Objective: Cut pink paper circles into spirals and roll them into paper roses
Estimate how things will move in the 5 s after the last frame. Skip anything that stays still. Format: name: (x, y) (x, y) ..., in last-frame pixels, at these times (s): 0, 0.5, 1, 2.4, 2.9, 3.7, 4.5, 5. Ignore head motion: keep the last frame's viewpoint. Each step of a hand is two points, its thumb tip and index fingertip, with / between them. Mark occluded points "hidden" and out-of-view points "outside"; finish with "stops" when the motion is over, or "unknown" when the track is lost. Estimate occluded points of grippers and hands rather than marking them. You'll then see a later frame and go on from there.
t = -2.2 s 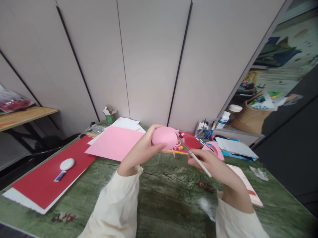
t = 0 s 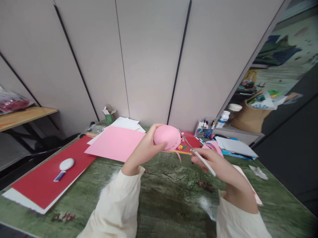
pink paper circle: (167, 137) (167, 139) (167, 140) (168, 140) (168, 140) (168, 140) (165, 132) (165, 128)
white-handled scissors: (194, 151) (193, 151) (194, 151) hidden (215, 152) (214, 154) (197, 145) (191, 149)
left hand: (165, 143)/(166, 128) (164, 145)/(167, 130) (163, 145)/(168, 130) (164, 146)/(169, 131) (164, 146)/(168, 132) (164, 146)/(169, 132) (165, 137)/(161, 126) (165, 132)/(160, 126)

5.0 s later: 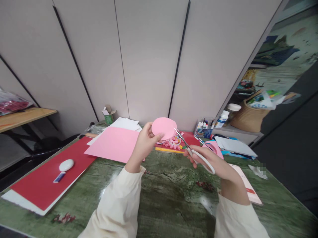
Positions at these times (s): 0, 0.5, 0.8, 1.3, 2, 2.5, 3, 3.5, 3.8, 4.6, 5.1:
pink paper circle: (164, 128) (169, 134) (170, 135) (170, 137) (168, 135) (167, 132) (167, 133) (166, 134) (165, 133) (165, 130) (164, 130)
white-handled scissors: (190, 149) (192, 149) (192, 149) (194, 150) (193, 151) (189, 148) (188, 148) (187, 148) (187, 148) (183, 145) (183, 146)
left hand: (164, 133)/(160, 126) (167, 138)/(167, 130) (168, 140)/(169, 132) (168, 141)/(169, 132) (165, 139)/(166, 130) (167, 137)/(164, 125) (166, 138)/(165, 126) (165, 138)/(164, 127) (165, 138)/(164, 128) (163, 133)/(163, 127) (162, 133)/(163, 128)
right hand: (190, 154)/(187, 158) (192, 154)/(187, 156) (193, 154)/(191, 159) (194, 156)/(192, 159) (192, 158)/(192, 161) (187, 154)/(187, 158) (186, 154)/(187, 159) (186, 154)/(186, 159) (186, 155)/(186, 159) (181, 152)/(182, 156) (182, 152)/(182, 156)

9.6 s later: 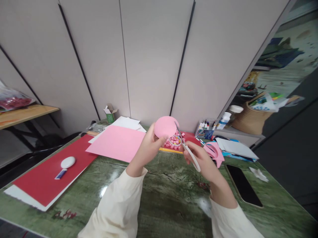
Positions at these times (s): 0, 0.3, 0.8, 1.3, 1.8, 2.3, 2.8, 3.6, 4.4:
left hand: (168, 135)/(166, 124) (167, 134)/(165, 124) (165, 133)/(164, 126) (167, 134)/(167, 129) (167, 134)/(167, 128) (165, 134)/(165, 127) (162, 133)/(163, 128) (163, 136)/(164, 133) (167, 133)/(163, 125)

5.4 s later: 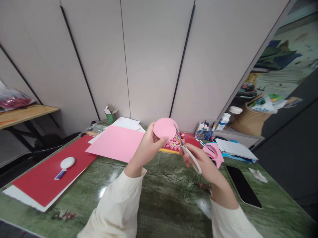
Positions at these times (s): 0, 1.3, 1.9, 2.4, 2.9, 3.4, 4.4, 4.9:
pink paper circle: (165, 129) (166, 132) (166, 130) (167, 132) stops
white-handled scissors: (183, 145) (186, 147) (186, 147) (186, 148) (187, 148) (190, 151) (187, 148) (188, 149)
left hand: (169, 136)/(165, 126) (167, 139)/(167, 129) (165, 137)/(165, 131) (166, 140)/(166, 134) (166, 141)/(166, 135) (165, 144)/(168, 137) (168, 140)/(169, 130) (167, 142)/(168, 133)
right hand: (183, 153)/(182, 158) (184, 154)/(184, 158) (185, 155)/(184, 158) (184, 156)/(183, 158) (185, 155)/(185, 158) (188, 158)/(190, 162) (185, 155)/(185, 158) (186, 157)/(187, 160)

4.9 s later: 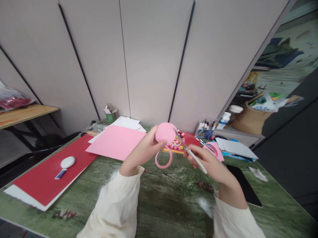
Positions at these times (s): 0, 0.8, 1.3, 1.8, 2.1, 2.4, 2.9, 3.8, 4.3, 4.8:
white-handled scissors: (187, 148) (189, 148) (188, 148) (189, 147) (190, 147) (190, 148) (189, 147) (188, 148) (190, 150) (194, 151)
right hand: (186, 156)/(187, 160) (186, 155)/(187, 159) (187, 155)/(189, 159) (188, 154)/(190, 159) (188, 155)/(190, 159) (188, 155)/(188, 157) (188, 154)/(189, 159) (186, 156)/(187, 159) (189, 158)/(188, 160) (193, 159)/(193, 162)

